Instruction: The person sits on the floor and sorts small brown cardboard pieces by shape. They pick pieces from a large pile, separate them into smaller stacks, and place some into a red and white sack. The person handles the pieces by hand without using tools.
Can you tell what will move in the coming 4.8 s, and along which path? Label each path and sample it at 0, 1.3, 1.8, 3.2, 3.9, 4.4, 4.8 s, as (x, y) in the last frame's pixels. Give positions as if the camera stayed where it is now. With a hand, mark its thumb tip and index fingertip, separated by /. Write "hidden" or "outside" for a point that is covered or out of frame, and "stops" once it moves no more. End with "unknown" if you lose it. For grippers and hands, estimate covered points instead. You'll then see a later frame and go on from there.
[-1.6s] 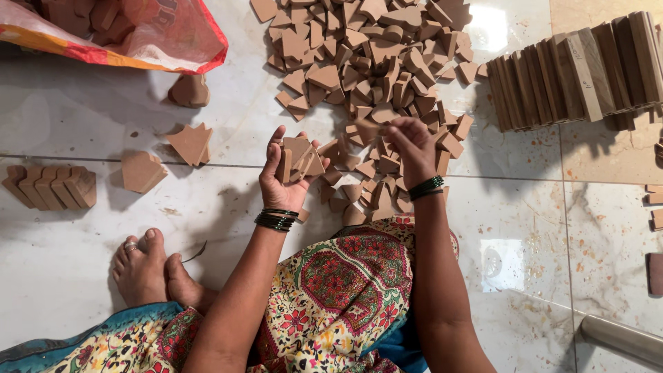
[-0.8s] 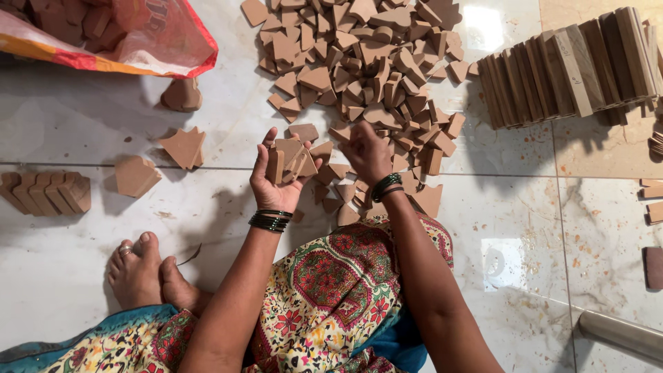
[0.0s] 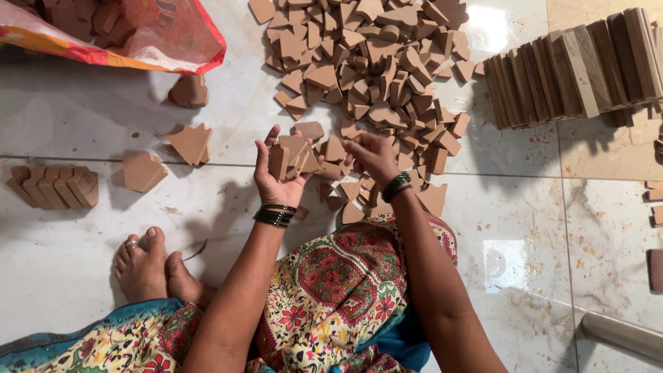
handful of brown cardboard pieces: (293, 157) (295, 161) (332, 154) (347, 144) (337, 151) (306, 127) (151, 2)
left hand: (256, 143)/(277, 130) (265, 149)/(284, 135) (316, 149)/(327, 131) (257, 186)/(243, 158) (270, 153)/(296, 117) (248, 131)/(264, 98) (27, 0)/outside
right hand: (344, 144)/(345, 149) (328, 144)/(323, 133) (345, 131)/(323, 127) (372, 118)/(348, 116) (382, 132)/(351, 114) (333, 104)/(309, 90) outside

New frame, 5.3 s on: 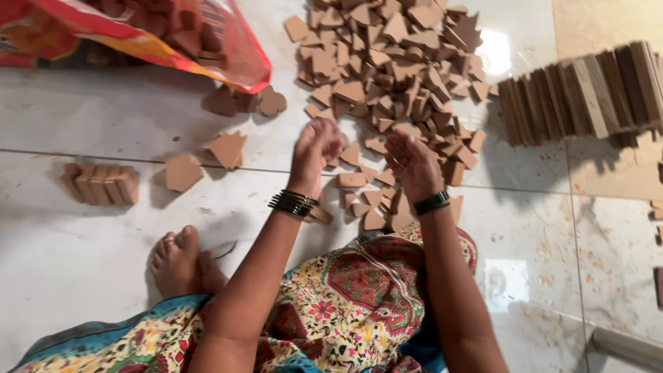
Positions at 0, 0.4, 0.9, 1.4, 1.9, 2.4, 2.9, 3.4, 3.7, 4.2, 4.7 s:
rectangular cardboard piece with a hole: (352, 179) (352, 179) (352, 179) (352, 179) (352, 179) (336, 163) (333, 144) stops
greyish-brown cardboard piece: (333, 142) (333, 142) (333, 142) (338, 142) (317, 131) (315, 123) stops
left hand: (324, 125)/(329, 125) (318, 160)/(318, 150) (289, 126)/(288, 111) (322, 145)/(336, 145) (336, 159)/(345, 156) (354, 195)/(361, 183) (358, 196)/(382, 202) (371, 205)/(374, 200) (370, 233)/(369, 235) (352, 193)/(349, 192) (353, 177)/(362, 166)
right hand: (411, 138)/(397, 133) (400, 154)/(397, 147) (392, 151)/(389, 145) (385, 154)/(385, 146) (388, 170)/(383, 159) (413, 170)/(417, 156) (418, 151)/(426, 145) (440, 189)/(450, 186) (412, 180)/(415, 171) (424, 155)/(422, 147) (425, 154)/(422, 146)

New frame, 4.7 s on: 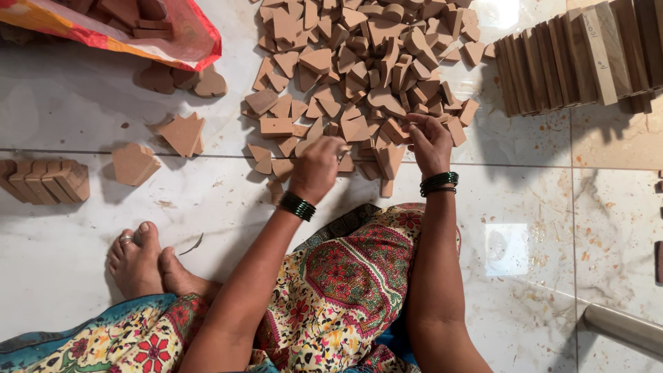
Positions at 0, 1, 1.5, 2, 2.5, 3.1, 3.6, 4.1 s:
small bunch of triangular cardboard pieces: hidden hidden hidden (324, 150) (305, 153) (298, 150) (295, 153) (297, 168)
left hand: (334, 155)/(343, 143) (346, 173)/(350, 147) (336, 177)/(350, 160) (338, 160)/(320, 130) (308, 146)/(309, 135) (265, 139)/(297, 126) (268, 138)/(293, 137) (292, 147)/(297, 152)
right hand: (412, 126)/(409, 117) (418, 124)/(414, 116) (408, 126)/(405, 117) (407, 104)/(423, 83) (398, 97)/(414, 69) (413, 95)/(409, 72) (416, 106)/(416, 96) (364, 142)/(349, 133)

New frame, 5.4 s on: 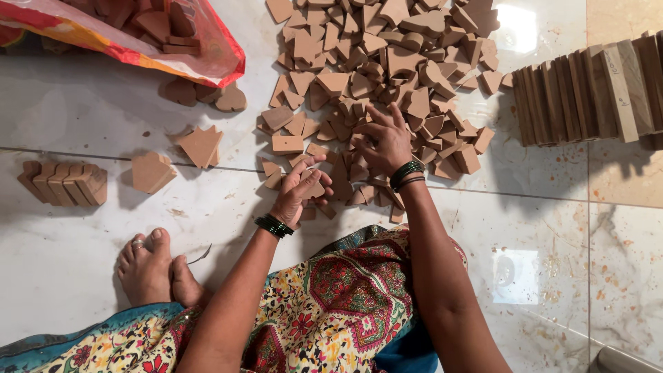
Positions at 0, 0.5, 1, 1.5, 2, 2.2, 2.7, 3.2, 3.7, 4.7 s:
small bunch of triangular cardboard pieces: (313, 184) (311, 182) (314, 182) (315, 181) (317, 176) (318, 174) (313, 158) (414, 115) (405, 117) (403, 117)
left hand: (316, 171)/(322, 159) (289, 157)/(318, 150) (278, 157)/(315, 143) (278, 156)/(316, 141) (280, 152)/(318, 139) (281, 149)/(319, 137) (291, 146)/(305, 132) (340, 115)/(327, 96) (327, 92)/(331, 75) (291, 124)/(286, 113)
right hand: (354, 142)/(356, 131) (353, 145)/(349, 137) (374, 101)/(370, 80) (358, 106)/(375, 82) (374, 132)/(375, 103) (374, 129)/(368, 114) (329, 160)/(342, 122) (433, 99)/(419, 94) (436, 103)/(418, 98) (434, 97)/(409, 97)

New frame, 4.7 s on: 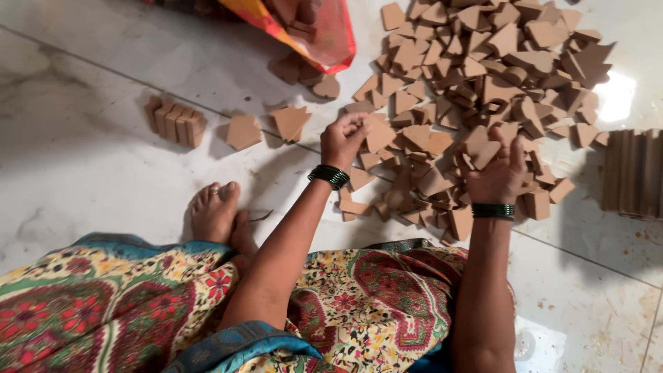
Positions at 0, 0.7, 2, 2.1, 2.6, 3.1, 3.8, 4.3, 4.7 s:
small bunch of triangular cardboard pieces: (481, 149) (451, 147) (479, 151) (476, 149) (474, 148) (472, 150) (472, 153) (456, 150) (464, 149)
fan-shaped cardboard piece: (378, 133) (296, 166) (313, 184) stops
greyish-brown cardboard piece: (364, 113) (364, 113) (364, 113) (362, 111) (380, 136) hidden hidden hidden hidden
left hand: (368, 127)/(365, 116) (304, 149)/(298, 146) (350, 135)/(346, 120) (356, 128)/(351, 104) (358, 122)/(357, 121) (388, 91)/(402, 74) (393, 127)/(401, 105) (379, 157)/(377, 121) (364, 153)/(354, 131)
right hand: (521, 138)/(492, 131) (508, 140)/(469, 126) (537, 146)/(497, 130) (533, 143)/(493, 129) (532, 142)/(493, 125) (531, 147)/(493, 129) (527, 145)/(490, 130) (502, 140)/(469, 130) (510, 139)/(476, 129)

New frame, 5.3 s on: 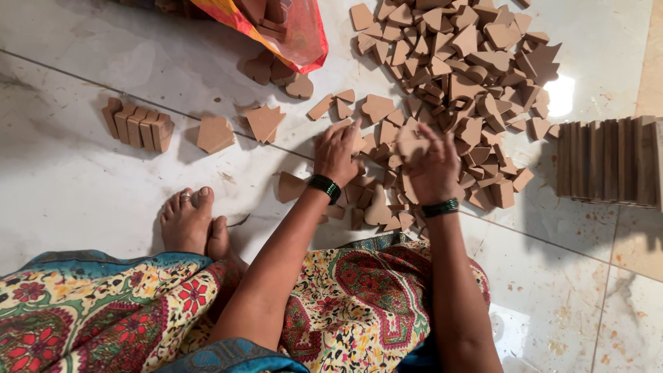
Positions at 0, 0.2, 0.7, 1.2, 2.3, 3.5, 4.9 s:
house-shaped cardboard piece: (350, 135) (345, 133) (209, 127) (210, 133) stops
lobed cardboard piece: (377, 108) (377, 108) (377, 108) (377, 108) (377, 108) (362, 141) (378, 142)
left hand: (355, 156)/(357, 118) (344, 148)/(353, 123) (221, 138)/(182, 92) (337, 135)/(331, 121) (296, 33)/(266, 5) (366, 158)/(357, 112) (369, 133)/(365, 121)
right hand: (452, 134)/(422, 126) (433, 138)/(410, 127) (438, 143)/(421, 120) (427, 148)/(415, 122) (467, 134)/(470, 118) (458, 140)/(456, 128) (389, 159)/(385, 149)

